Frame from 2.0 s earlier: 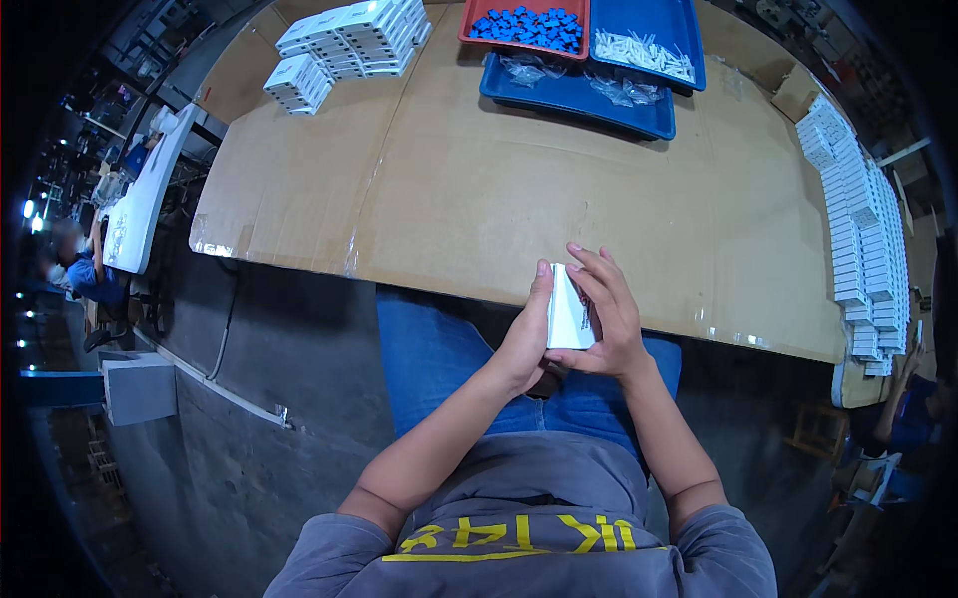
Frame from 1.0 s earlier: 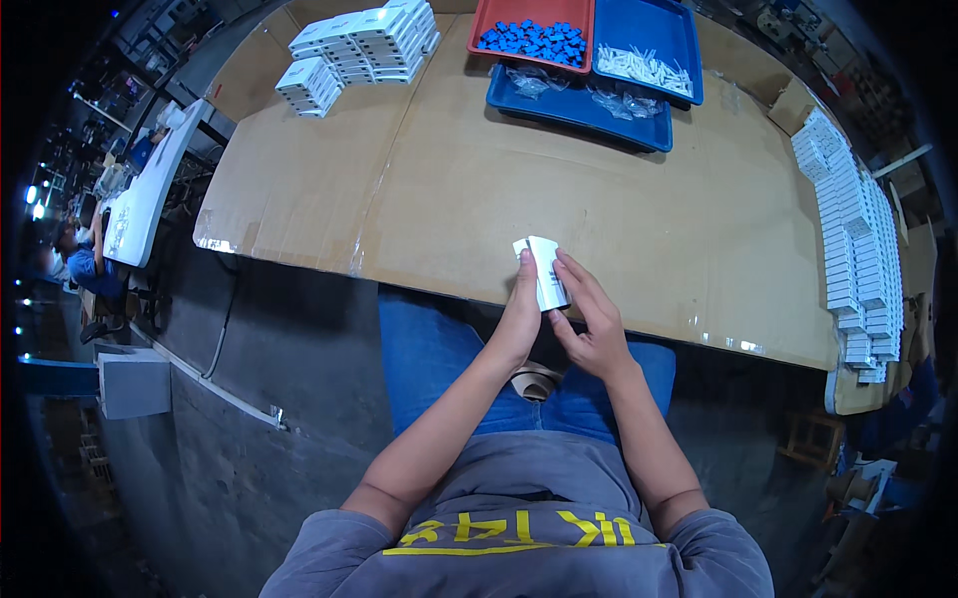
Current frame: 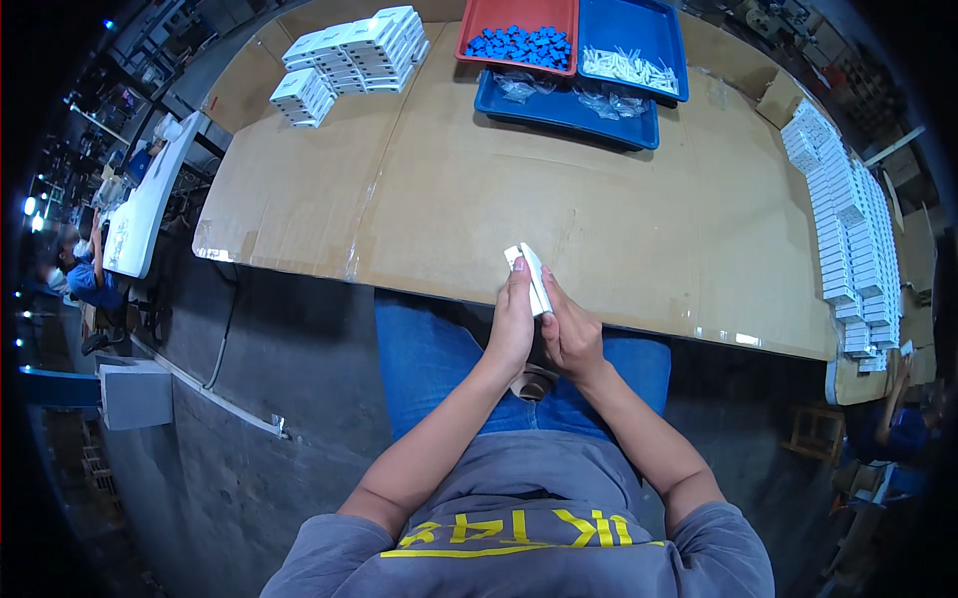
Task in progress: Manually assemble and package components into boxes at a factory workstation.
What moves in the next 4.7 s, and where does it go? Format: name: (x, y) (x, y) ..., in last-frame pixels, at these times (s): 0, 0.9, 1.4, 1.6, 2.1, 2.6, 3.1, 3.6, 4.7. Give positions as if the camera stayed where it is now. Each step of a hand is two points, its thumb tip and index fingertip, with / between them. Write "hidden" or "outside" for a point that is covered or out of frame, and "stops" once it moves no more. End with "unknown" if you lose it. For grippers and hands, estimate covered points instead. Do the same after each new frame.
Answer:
white square plastic base with molded interior: (513, 259) (540, 275) (541, 281) (543, 283) (534, 289) (543, 286) (538, 298) (536, 305) (537, 321)
plain white square cover: (536, 280) (565, 284) (553, 271) (554, 272) (547, 275) (550, 279) (552, 283) (554, 287) (553, 316)
left hand: (515, 260)/(544, 270) (534, 272)/(544, 241) (528, 305)/(544, 242) (531, 316)/(542, 244) (515, 302)/(539, 249) (548, 314)/(525, 239) (534, 324)/(534, 260) (522, 323)/(538, 265) (528, 282)/(567, 295)
right hand: (549, 309)/(550, 273) (547, 313)/(561, 266) (546, 332)/(561, 279) (552, 333)/(563, 281) (549, 328)/(560, 283) (550, 291)/(539, 277) (538, 310)/(547, 274) (550, 311)/(549, 280) (535, 348)/(551, 282)

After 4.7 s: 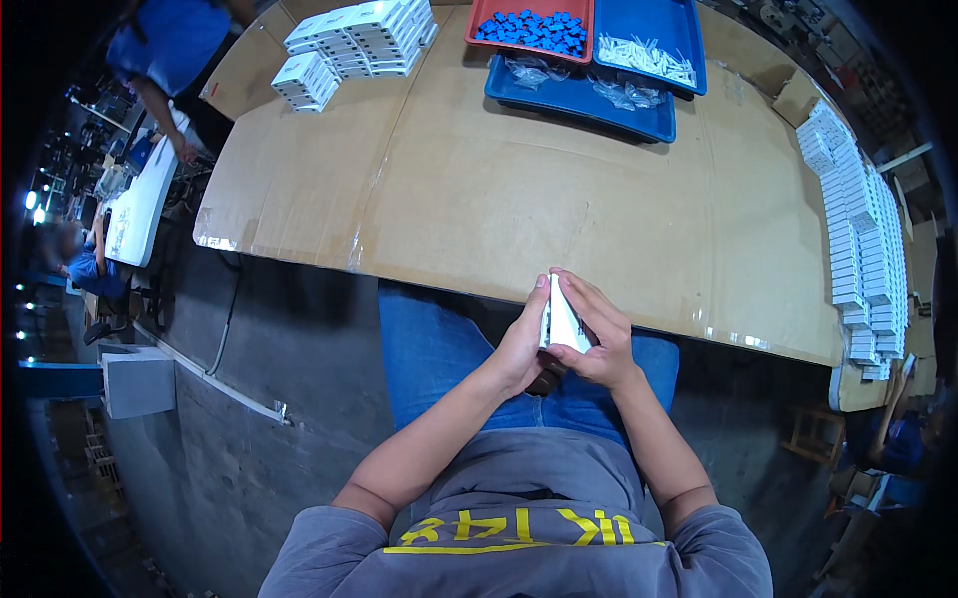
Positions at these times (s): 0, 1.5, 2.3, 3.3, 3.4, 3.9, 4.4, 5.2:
white square plastic base with molded interior: (546, 318) (561, 188) (571, 168) (580, 146) stops
plain white square cover: (566, 318) (629, 186) (634, 167) stops
small clear plastic bag: hidden hidden hidden (606, 192) (605, 192) (603, 200) (594, 205) (603, 221)
left hand: (539, 278)/(578, 292) (546, 235)/(540, 196) (559, 219)/(548, 182) (589, 169)/(591, 181) (587, 170)/(586, 177) (594, 181)/(591, 179) (617, 221)/(606, 185) (591, 194)/(618, 222)
right hand: (544, 347)/(563, 279) (606, 232)/(617, 214) (645, 117)/(644, 112) (624, 193)/(623, 193) (621, 193)/(620, 194) (615, 197)/(606, 190) (618, 199)/(613, 188) (619, 182)/(601, 201)

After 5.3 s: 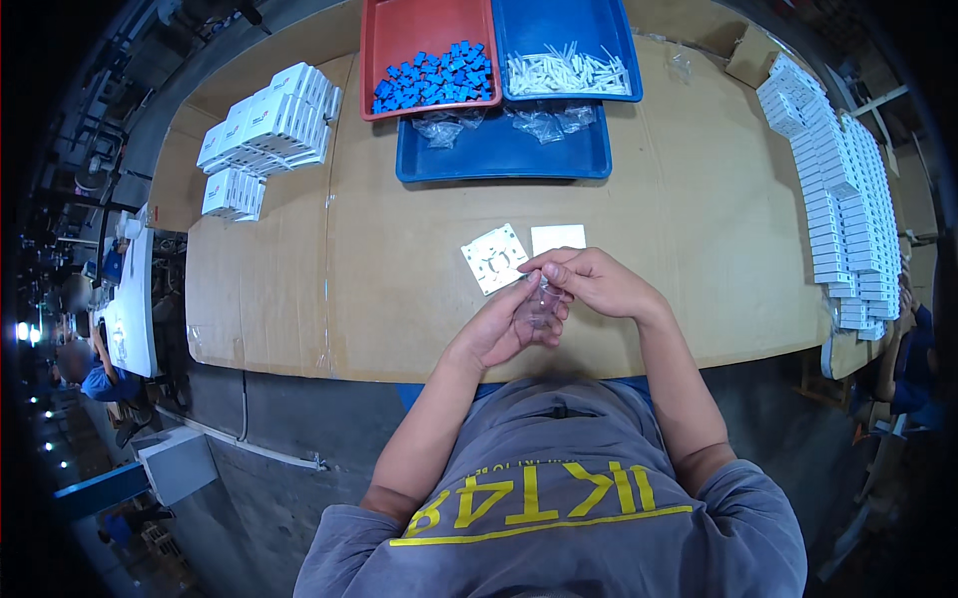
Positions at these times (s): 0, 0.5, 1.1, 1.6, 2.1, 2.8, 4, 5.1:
small white plastic peg: hidden hidden hidden hidden hidden hidden (595, 79) (547, 280)
right hand: (545, 263)/(532, 287) (532, 293)/(542, 324) (599, 88)/(596, 87) (590, 89)/(587, 85) (599, 82)/(596, 81) (598, 82)/(595, 82) (598, 72)/(596, 74) (552, 273)/(549, 280)

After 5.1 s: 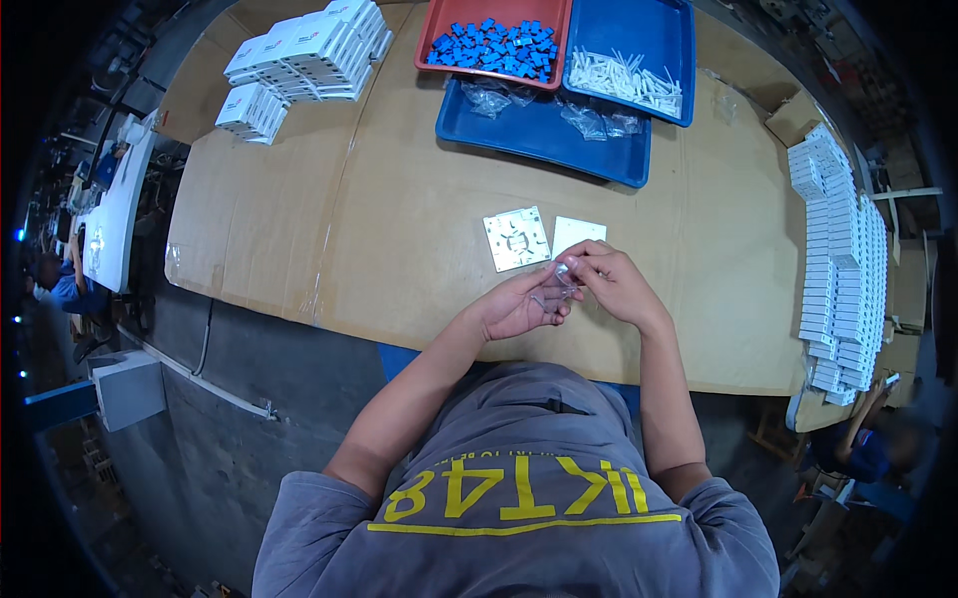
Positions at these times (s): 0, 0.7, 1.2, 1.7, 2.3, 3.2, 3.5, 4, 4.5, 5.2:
small white plastic peg: hidden hidden hidden hidden (642, 77) (589, 232) (568, 270) (549, 292) (547, 303) (547, 303)
right hand: (570, 263)/(563, 270) (541, 279)/(543, 291) (631, 174)/(636, 180) (654, 87)/(651, 80) (642, 82)/(644, 73) (583, 236)/(583, 225) (581, 270)/(580, 261) (564, 278)/(557, 286) (556, 277)/(552, 291) (555, 271)/(550, 287)

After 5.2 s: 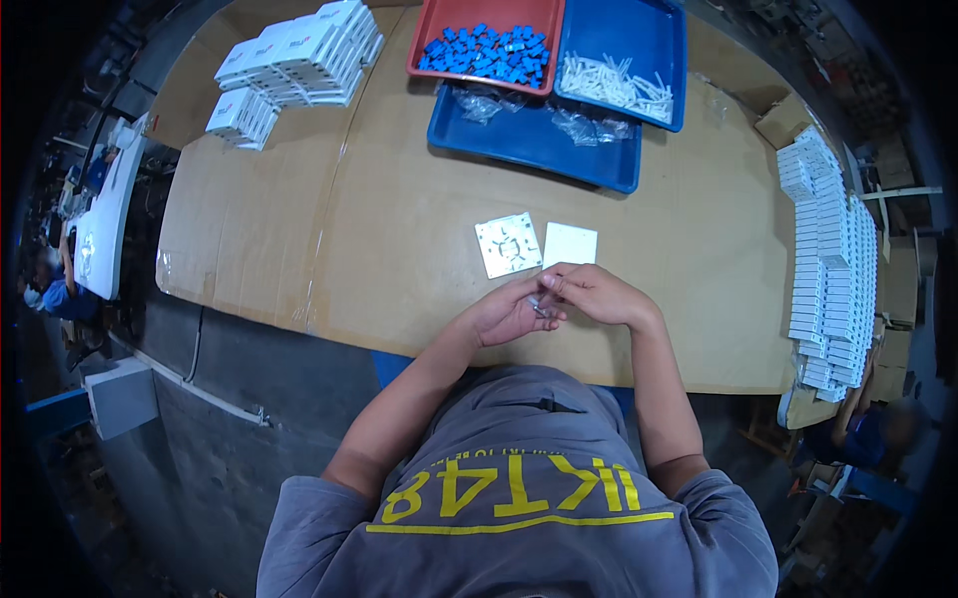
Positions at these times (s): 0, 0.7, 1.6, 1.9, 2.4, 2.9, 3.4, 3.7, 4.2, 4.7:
left hand: (540, 274)/(561, 283) (526, 259)/(561, 280) (532, 275)/(562, 288) (539, 282)/(563, 292) (533, 275)/(564, 288) (539, 274)/(568, 288) stops
right hand: (547, 276)/(542, 292) (537, 304)/(537, 314) (566, 215)/(559, 214) (609, 99)/(604, 96) (602, 77)/(597, 76) (608, 90)/(602, 89) (616, 86)/(612, 86) (610, 79)/(606, 79) stops

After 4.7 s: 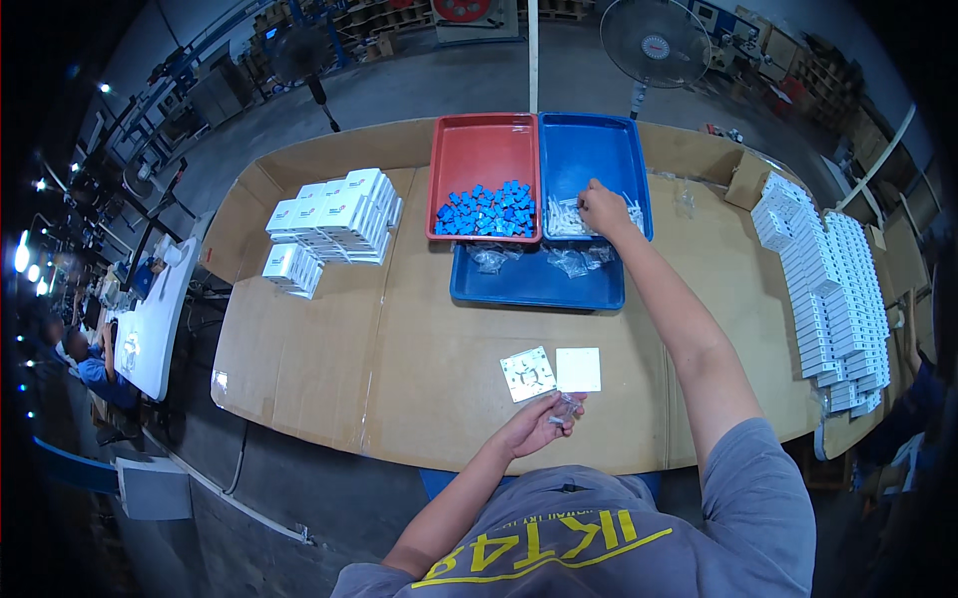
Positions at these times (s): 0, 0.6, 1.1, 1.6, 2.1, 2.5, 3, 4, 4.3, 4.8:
small clear plastic bag: (563, 410) (563, 409) (566, 406) (562, 394) (563, 395) (564, 392) (559, 389) (541, 424) (549, 424) (549, 414)
small white plastic peg: (555, 420) (555, 420) (559, 417) (555, 405) (559, 406) (561, 402) (555, 397) hidden hidden hidden
small white plastic peg: hidden hidden (595, 249) (571, 381) (566, 375) (568, 373) hidden hidden hidden hidden
small white plastic peg: hidden hidden hidden hidden hidden hidden hidden (607, 224) (615, 216) (596, 314)
left hand: (557, 393)/(582, 399) (557, 393)/(583, 400) (552, 389)/(580, 390) (551, 376)/(578, 384) (553, 377)/(577, 382) (563, 383)/(584, 382) (554, 368)/(576, 370) (535, 408)/(558, 408) (544, 409)/(568, 409) (537, 401)/(562, 402)
right hand: (587, 207)/(583, 207) (583, 208)/(585, 203) (599, 249)/(592, 237) (582, 383)/(581, 376) (572, 394)/(570, 395) (578, 390)/(576, 390) (565, 364)/(555, 379) (608, 226)/(601, 223) (608, 222)/(605, 217) (605, 314)/(602, 309)

